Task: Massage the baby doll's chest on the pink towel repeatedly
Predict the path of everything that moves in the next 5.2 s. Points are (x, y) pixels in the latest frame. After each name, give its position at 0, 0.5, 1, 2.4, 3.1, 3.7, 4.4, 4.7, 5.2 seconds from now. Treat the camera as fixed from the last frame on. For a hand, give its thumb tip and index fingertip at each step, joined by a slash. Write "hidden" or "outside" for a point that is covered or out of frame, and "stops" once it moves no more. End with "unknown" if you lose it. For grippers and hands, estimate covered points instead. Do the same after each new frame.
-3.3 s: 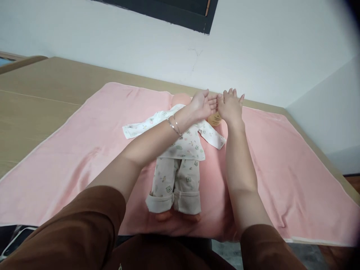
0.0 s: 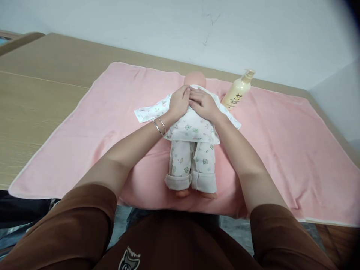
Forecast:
left hand: (189, 88)/(193, 90) (185, 91)/(190, 88) (182, 95)/(190, 92) (191, 95)/(188, 95) (191, 98)/(190, 97) (191, 98)/(191, 98) (192, 95)/(189, 99) stops
right hand: (188, 100)/(180, 97) (183, 103)/(180, 97) (184, 102)/(182, 95) (199, 91)/(206, 82) (196, 95)/(198, 98) (195, 95)/(199, 99) (195, 95)/(197, 100) (197, 92)/(199, 99) (196, 97)/(197, 102)

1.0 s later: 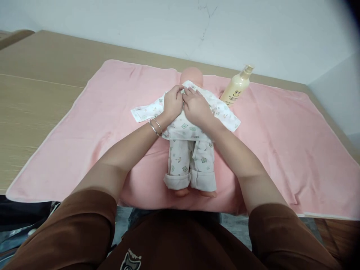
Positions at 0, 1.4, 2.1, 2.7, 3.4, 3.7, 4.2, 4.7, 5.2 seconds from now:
left hand: (180, 93)/(188, 89) (188, 93)/(185, 93) (189, 95)/(188, 95) (189, 96)/(189, 96) (190, 93)/(187, 96) stops
right hand: (182, 100)/(179, 93) (197, 88)/(203, 79) (194, 92)/(196, 96) (193, 92)/(197, 96) (193, 92)/(195, 98) (195, 89)/(197, 96) (194, 95)/(195, 100) (196, 98)/(195, 103) (195, 98)/(195, 102)

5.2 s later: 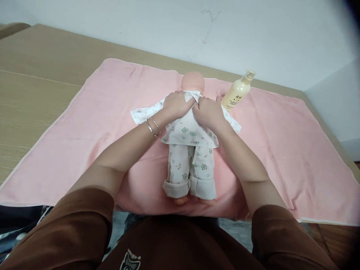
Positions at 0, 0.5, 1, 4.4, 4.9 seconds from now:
left hand: (193, 98)/(186, 99) (193, 96)/(184, 98) (186, 95)/(186, 91) (190, 52)/(241, 80) (190, 63)/(231, 94)
right hand: (196, 102)/(196, 105) (197, 103)/(197, 107) (194, 100)/(193, 97) (215, 99)/(206, 51) (187, 116)/(176, 67)

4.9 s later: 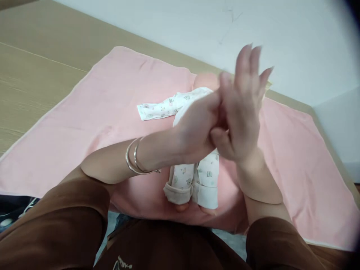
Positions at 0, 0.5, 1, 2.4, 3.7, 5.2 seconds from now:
left hand: (222, 65)/(255, 105) (191, 79)/(198, 86) (198, 89)/(200, 96) (202, 97)/(197, 100) (207, 105)/(200, 101) (208, 102)/(198, 99)
right hand: (211, 125)/(206, 67) (198, 111)/(190, 102) (196, 114)/(198, 100) (209, 101)/(210, 103) stops

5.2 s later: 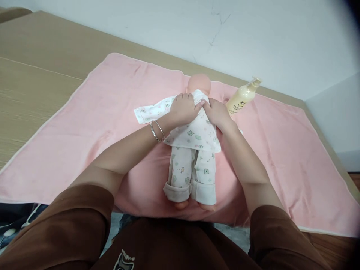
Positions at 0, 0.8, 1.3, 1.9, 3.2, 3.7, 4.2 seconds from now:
left hand: (202, 101)/(193, 100) (199, 99)/(190, 99) (196, 99)/(190, 101) (197, 100)/(190, 99) (193, 102)/(192, 90) (195, 99)/(192, 87) (248, 48)/(247, 66)
right hand: (203, 99)/(204, 104) (200, 101)/(203, 106) (201, 102)/(202, 106) (201, 99)/(203, 102) (198, 105)/(191, 96) (195, 102)/(191, 95) (255, 78)/(258, 63)

